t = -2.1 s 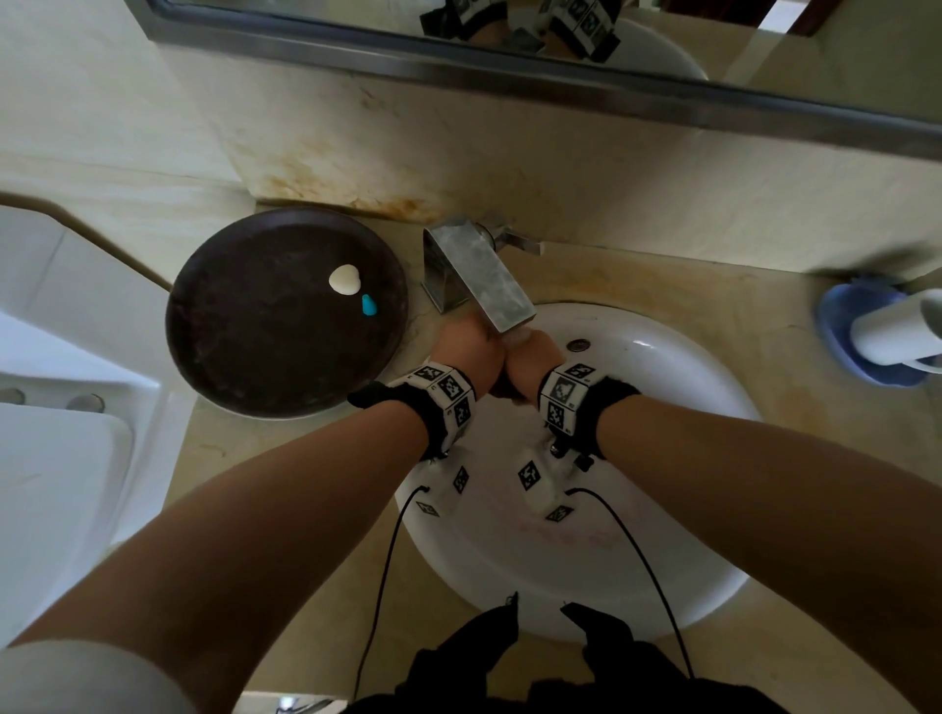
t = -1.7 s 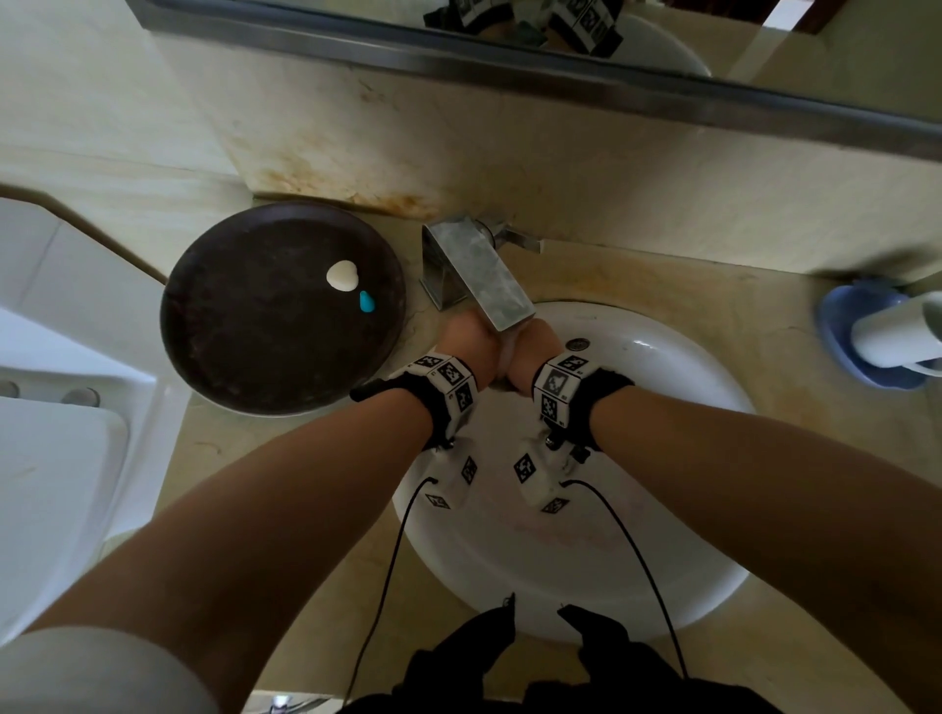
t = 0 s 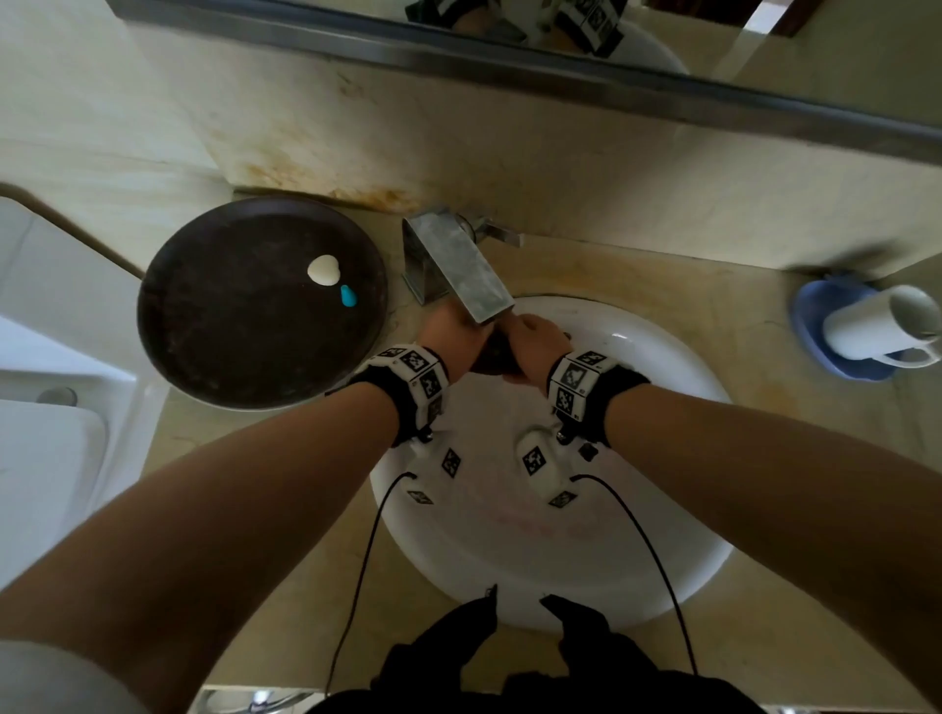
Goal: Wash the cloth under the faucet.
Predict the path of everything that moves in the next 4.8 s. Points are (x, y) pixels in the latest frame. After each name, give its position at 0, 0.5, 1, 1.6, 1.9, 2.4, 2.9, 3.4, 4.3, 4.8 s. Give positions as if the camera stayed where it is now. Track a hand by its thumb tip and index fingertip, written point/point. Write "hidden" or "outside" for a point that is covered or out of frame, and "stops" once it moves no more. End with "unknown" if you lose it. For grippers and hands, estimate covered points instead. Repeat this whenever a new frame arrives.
dark olive cloth: (496, 355) (489, 350) (488, 356) (498, 333) (514, 364) (621, 418) hidden hidden (676, 363) (658, 382)
left hand: (488, 308)/(486, 312) (473, 300)/(474, 299) (488, 317)/(480, 323) (475, 306)/(469, 297) (499, 350)/(502, 345) (604, 396)/(615, 378) (621, 386)/(625, 369) (599, 366)/(592, 380) (629, 409)/(665, 323) (660, 375)/(650, 362)
right hand: (503, 308)/(498, 330) (493, 327)/(477, 338) (487, 345)/(501, 334) (522, 276)/(512, 226) (526, 300)/(508, 300) (605, 350)/(567, 418) (623, 414)/(649, 423) (624, 394)/(626, 402) (672, 353)/(711, 389) (652, 421)/(686, 439)

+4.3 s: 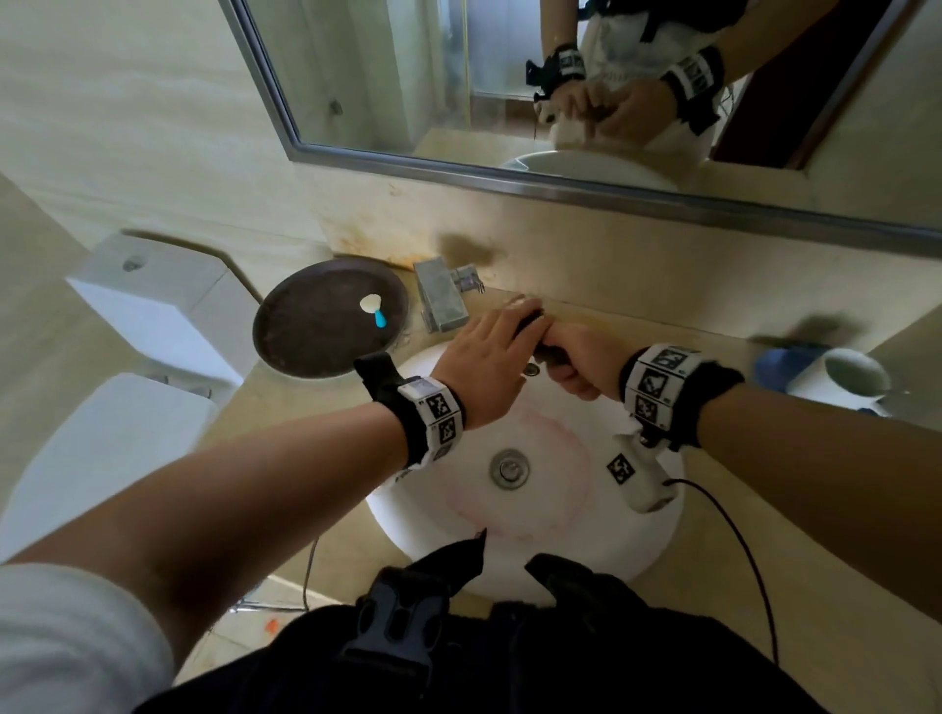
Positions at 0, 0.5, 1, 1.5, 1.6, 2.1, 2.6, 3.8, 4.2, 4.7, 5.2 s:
dark olive cloth: (542, 343) (537, 362) (533, 379) (529, 395) (529, 379) (539, 338) hidden (493, 378) (459, 382) (350, 364) (324, 339)
left hand: (519, 381)/(539, 317) (534, 354)/(534, 348) (526, 394)/(517, 396) (520, 422)/(519, 407) (515, 408)/(520, 390) (526, 373)/(539, 296) (536, 347)/(534, 352) (480, 380)/(483, 371) (430, 382)/(451, 347) (328, 338)/(335, 333) (301, 329)/(305, 316)
right hand: (536, 334)/(553, 355) (535, 393)/(545, 398) (551, 397)/(548, 408) (532, 404)/(534, 392) (519, 390)/(529, 370) (533, 310)/(545, 344) (547, 331)/(537, 351) (496, 381)/(514, 385) (481, 375)/(486, 397) (368, 349)/(379, 346) (332, 341)/(354, 327)

